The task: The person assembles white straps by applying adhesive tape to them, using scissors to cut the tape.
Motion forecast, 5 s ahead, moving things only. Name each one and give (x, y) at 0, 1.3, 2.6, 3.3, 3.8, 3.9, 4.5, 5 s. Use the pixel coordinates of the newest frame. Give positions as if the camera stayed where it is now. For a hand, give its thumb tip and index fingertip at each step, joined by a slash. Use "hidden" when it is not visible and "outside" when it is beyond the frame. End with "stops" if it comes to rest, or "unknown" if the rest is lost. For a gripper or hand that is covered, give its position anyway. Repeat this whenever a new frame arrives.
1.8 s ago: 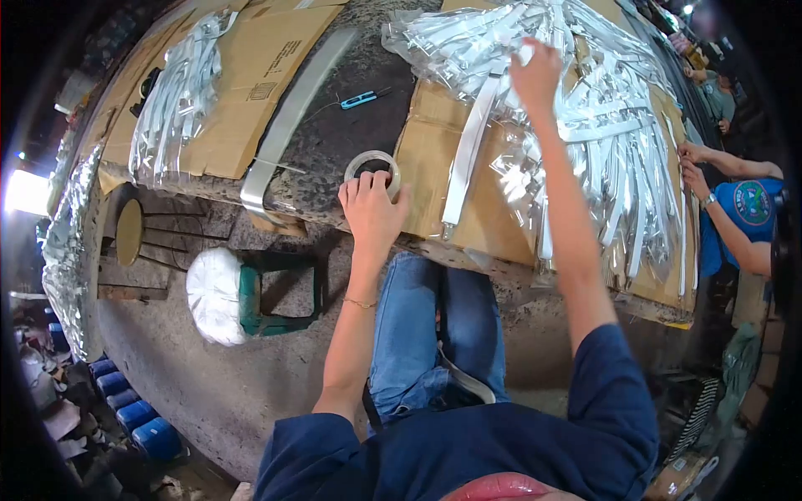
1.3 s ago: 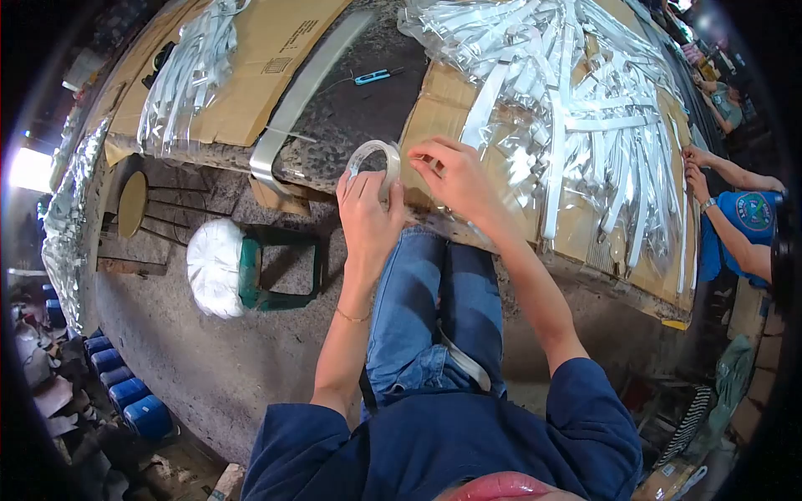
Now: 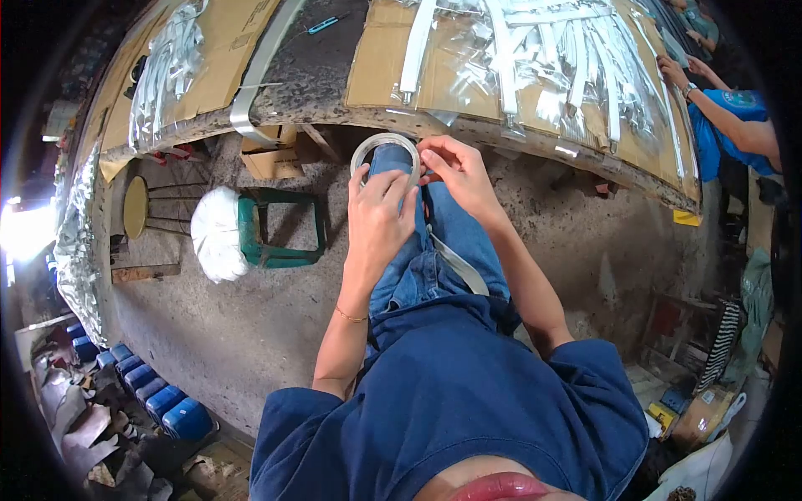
roll of clear tape: (386, 162) (396, 146) (395, 147) (392, 146) (386, 147) (383, 149) (382, 164) (376, 120)
left hand: (411, 190)/(407, 180) (408, 147)/(386, 155) (414, 151)/(404, 155) (413, 150)/(408, 147) (412, 150)/(409, 150) (412, 152)/(407, 152) (398, 158)/(400, 163) (380, 115)/(357, 91)
right hand: (424, 154)/(416, 148) (422, 145)/(424, 144) (435, 152)/(432, 152) (433, 148)/(430, 148) (435, 154)/(434, 155) (435, 154)/(435, 154) (418, 160)/(435, 132) (396, 106)/(420, 77)

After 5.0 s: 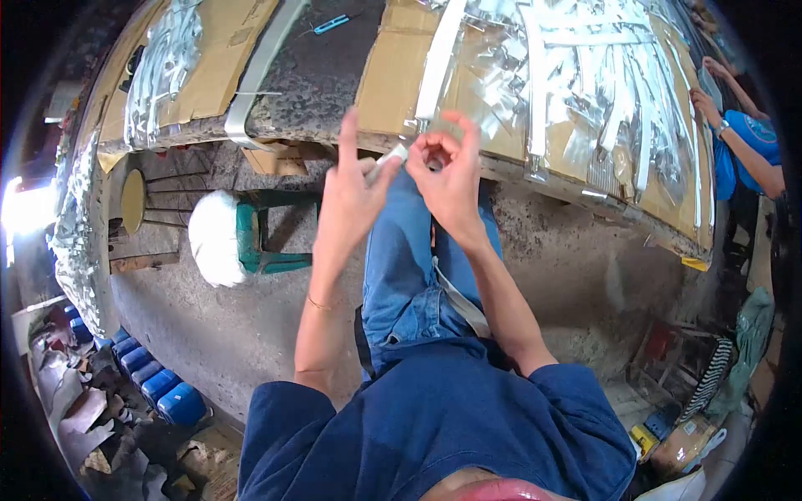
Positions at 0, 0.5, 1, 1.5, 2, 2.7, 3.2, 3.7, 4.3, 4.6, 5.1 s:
roll of clear tape: (386, 164) (319, 73) (333, 58) (338, 88) stops
white Y-shaped strap in clear plastic: (445, 40) (445, 40) (445, 40) outside hidden hidden hidden hidden hidden hidden hidden
left hand: (391, 162)/(365, 126) (372, 60)/(344, 62) (384, 69)/(367, 56) (408, 112)/(404, 101) (432, 77)/(423, 58) outside outside outside outside outside outside
right hand: (410, 149)/(442, 114) (390, 60)/(420, 32) (467, 16)/outside outside outside unknown

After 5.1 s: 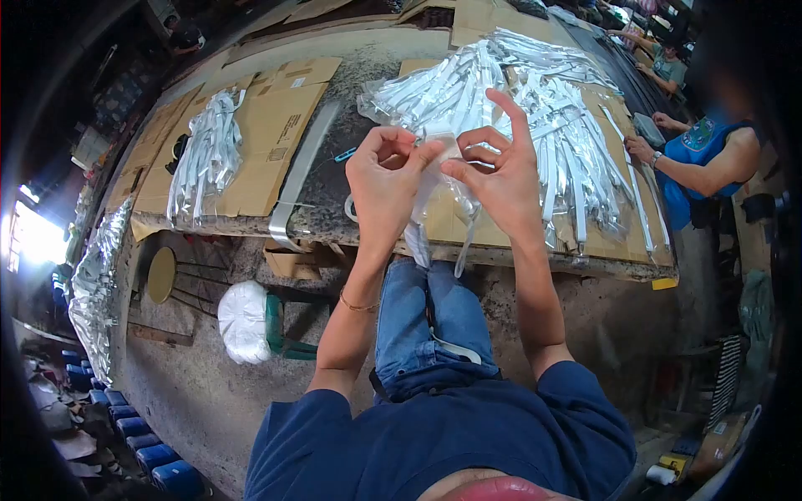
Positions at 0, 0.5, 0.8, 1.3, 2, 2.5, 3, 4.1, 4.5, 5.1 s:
white Y-shaped strap in clear plastic: (440, 157) (452, 158) (452, 159) (446, 180) (436, 177) (435, 178) (433, 184) (438, 180) (443, 175) (444, 162)
left hand: (439, 147)/(415, 146) (425, 169)/(421, 147) (446, 171)/(442, 171) (441, 188)/(465, 168) (425, 174)/(425, 169) (422, 175)/(426, 176) (426, 179)/(425, 178) (436, 197)/(439, 150) (438, 191)/(441, 140) (440, 181)/(434, 158)
right hand: (443, 167)/(484, 95) (456, 167)/(503, 89) (454, 172)/(500, 86) (453, 189)/(504, 69) (474, 171)/(461, 165) (445, 181)/(449, 178) (435, 193)/(447, 184) (451, 195)/(442, 168) (459, 163)/(444, 152) (450, 173)/(446, 162)

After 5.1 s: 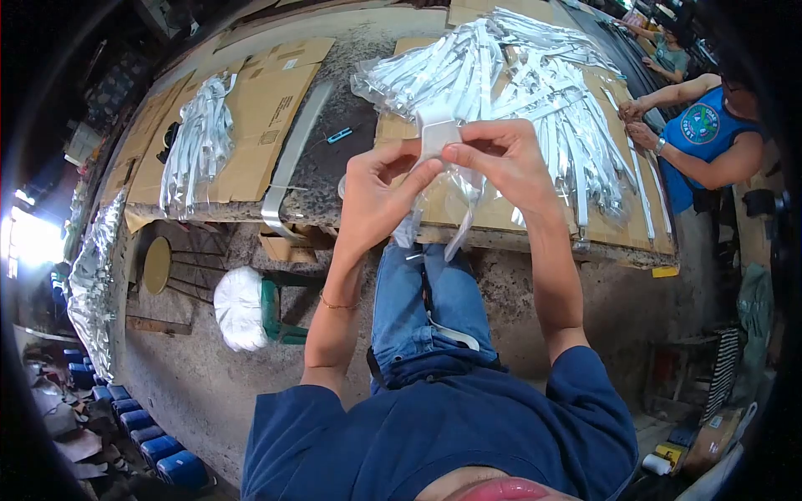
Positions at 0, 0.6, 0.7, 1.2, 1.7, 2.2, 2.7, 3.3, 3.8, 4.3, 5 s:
roll of clear tape: (345, 188) (345, 188) (345, 188) (345, 188) (345, 188) (345, 188) (345, 188) (354, 186) (352, 181) (392, 309) (401, 242)
white Y-shaped strap in clear plastic: (440, 142) (441, 112) (441, 112) (468, 51) (456, 63) (417, 159) stops
left hand: (435, 162)/(429, 137) (424, 168)/(424, 172) (426, 175)/(422, 179) (397, 232)/(397, 230) (427, 211)/(420, 209) (426, 237)/(430, 216) (408, 239)/(394, 232) (363, 199)/(354, 188) (364, 187)/(361, 185) (409, 317)/(397, 318) (420, 252)/(405, 250)
right hand: (446, 153)/(442, 141) (445, 115)/(438, 97) (445, 111)/(438, 97) (488, 17)/(487, 14) (474, 56)/(493, 56) (503, 226)/(505, 216) (516, 238)/(528, 232) (412, 234)/(411, 226) (380, 168)/(377, 166) (425, 316)/(426, 314) (428, 250)/(426, 249)

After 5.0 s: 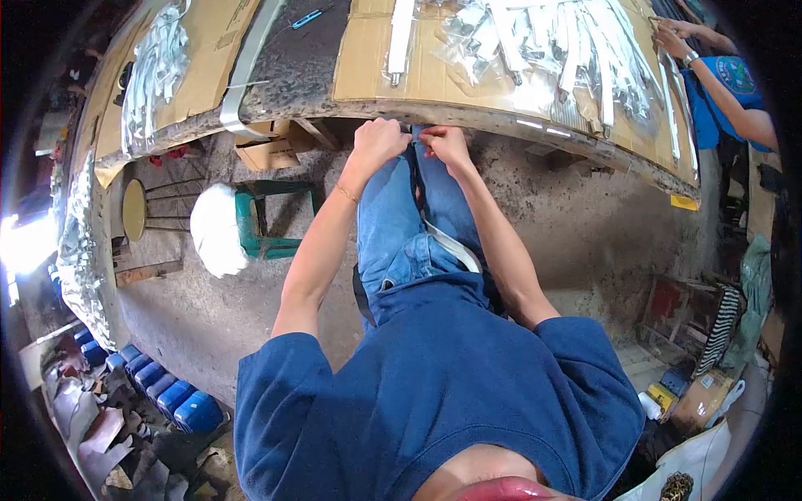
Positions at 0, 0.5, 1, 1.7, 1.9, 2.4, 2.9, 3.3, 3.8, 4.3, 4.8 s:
roll of clear tape: (386, 128) (389, 127) (388, 130) (375, 149) (376, 153) (341, 87) (312, 59) (315, 75) (324, 75) stops
left hand: (410, 138)/(391, 136) (402, 134)/(403, 132) (403, 136)/(402, 134) (386, 147)/(386, 147) (383, 145)/(386, 144) (340, 85)/(335, 72) (347, 52)/(335, 52) (360, 66)/(342, 57) (401, 126)/(395, 116) (378, 94)/(388, 89) (410, 26)/(402, 30)
right hand: (419, 136)/(417, 135) (423, 138)/(418, 135) (421, 139)/(417, 137) (424, 148)/(425, 144) (402, 151)/(406, 124) (363, 77)/(376, 51) (363, 46)/(371, 18) (463, 75)/(461, 71) (472, 121)/(475, 100) (471, 82)/(473, 62) (430, 25)/(442, 3)

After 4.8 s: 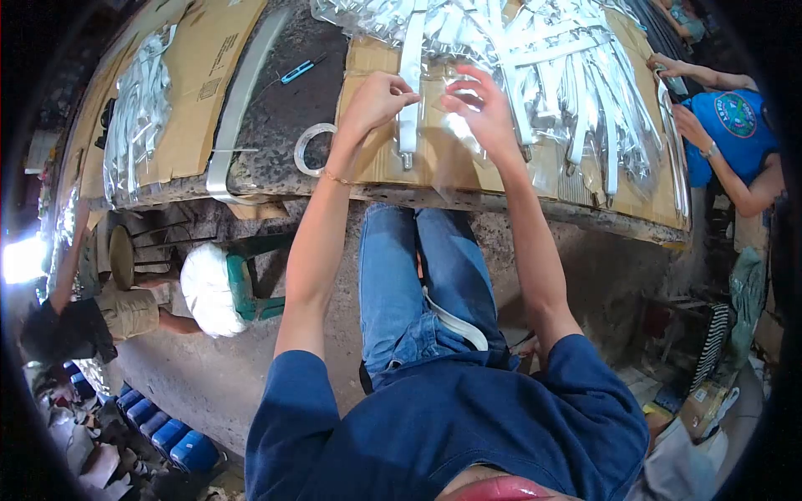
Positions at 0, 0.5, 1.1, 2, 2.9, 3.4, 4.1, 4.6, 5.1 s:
roll of clear tape: (318, 149) (318, 149) (318, 149) (318, 149) (318, 149) (315, 144) (384, 245) (385, 207) (386, 207)
white Y-shaped strap in clear plastic: (411, 65) (409, 77) (407, 91) (406, 92) (403, 61) (418, 136) stops
left hand: (418, 96)/(408, 98) (402, 117)/(407, 111) (403, 134)/(409, 127) (403, 136)/(409, 131) (392, 136)/(392, 121) (336, 153)/(326, 155) (406, 257)/(392, 257) (406, 218)/(395, 211) (406, 218)/(407, 212)
right hand: (443, 101)/(456, 71) (419, 91)/(434, 52) (410, 83)/(401, 70) (409, 92)/(395, 76) (411, 103)/(399, 88) (362, 126)/(355, 123) (424, 247)/(422, 246) (425, 213)/(421, 213) (426, 216)/(423, 215)

